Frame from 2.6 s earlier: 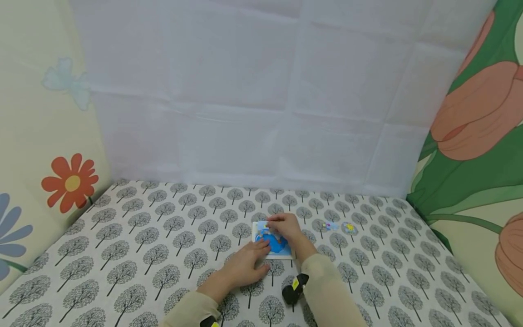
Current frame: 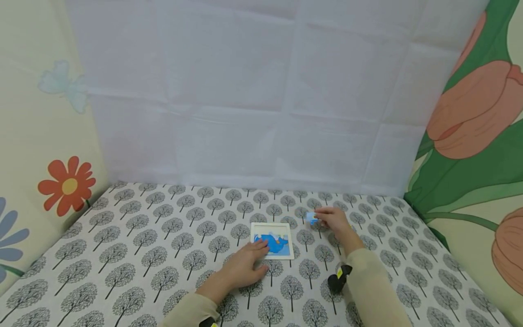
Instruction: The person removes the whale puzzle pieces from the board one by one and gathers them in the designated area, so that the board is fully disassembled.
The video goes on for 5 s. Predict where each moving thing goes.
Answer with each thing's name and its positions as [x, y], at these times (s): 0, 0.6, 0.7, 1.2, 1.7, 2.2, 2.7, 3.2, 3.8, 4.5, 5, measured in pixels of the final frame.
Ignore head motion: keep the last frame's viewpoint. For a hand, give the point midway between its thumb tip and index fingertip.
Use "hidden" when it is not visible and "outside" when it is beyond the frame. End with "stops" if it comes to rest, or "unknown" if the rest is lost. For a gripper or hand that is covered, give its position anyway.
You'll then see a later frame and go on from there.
right hand: [298, 211] [296, 215] [296, 215] [296, 216] [296, 216] [296, 216] [297, 215] [297, 214] [289, 215] [276, 223] [272, 229]

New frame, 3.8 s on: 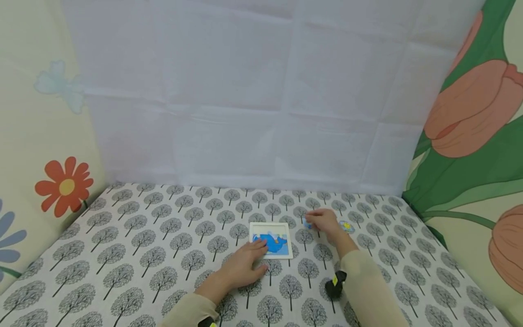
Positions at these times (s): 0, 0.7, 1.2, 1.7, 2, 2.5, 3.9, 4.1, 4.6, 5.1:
right hand: [287, 215] [274, 223] [271, 229] [268, 234] [267, 236] [266, 236] [266, 236] [267, 237] [267, 234] [267, 232]

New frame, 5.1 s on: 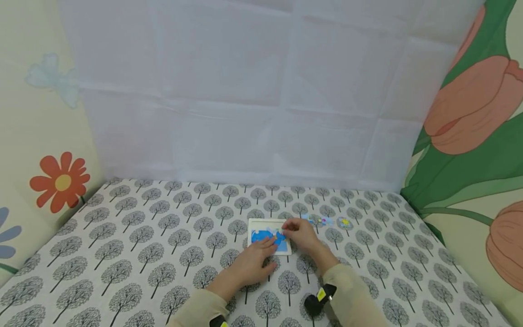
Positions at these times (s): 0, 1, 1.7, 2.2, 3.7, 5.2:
whale tail puzzle piece: [280, 235] [281, 235] [282, 235] [282, 233] [300, 227] [345, 228]
right hand: [266, 229] [266, 228] [267, 229] [268, 226] [287, 220] [330, 221]

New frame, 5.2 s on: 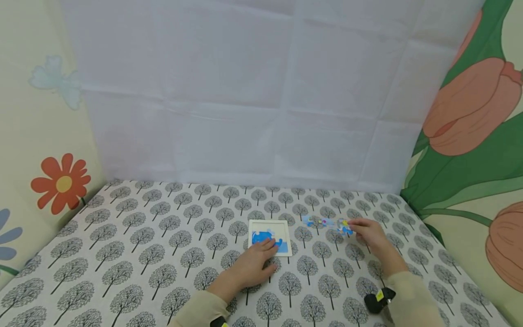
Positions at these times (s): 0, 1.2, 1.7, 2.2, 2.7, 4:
whale tail puzzle piece: [346, 229] [352, 237] stops

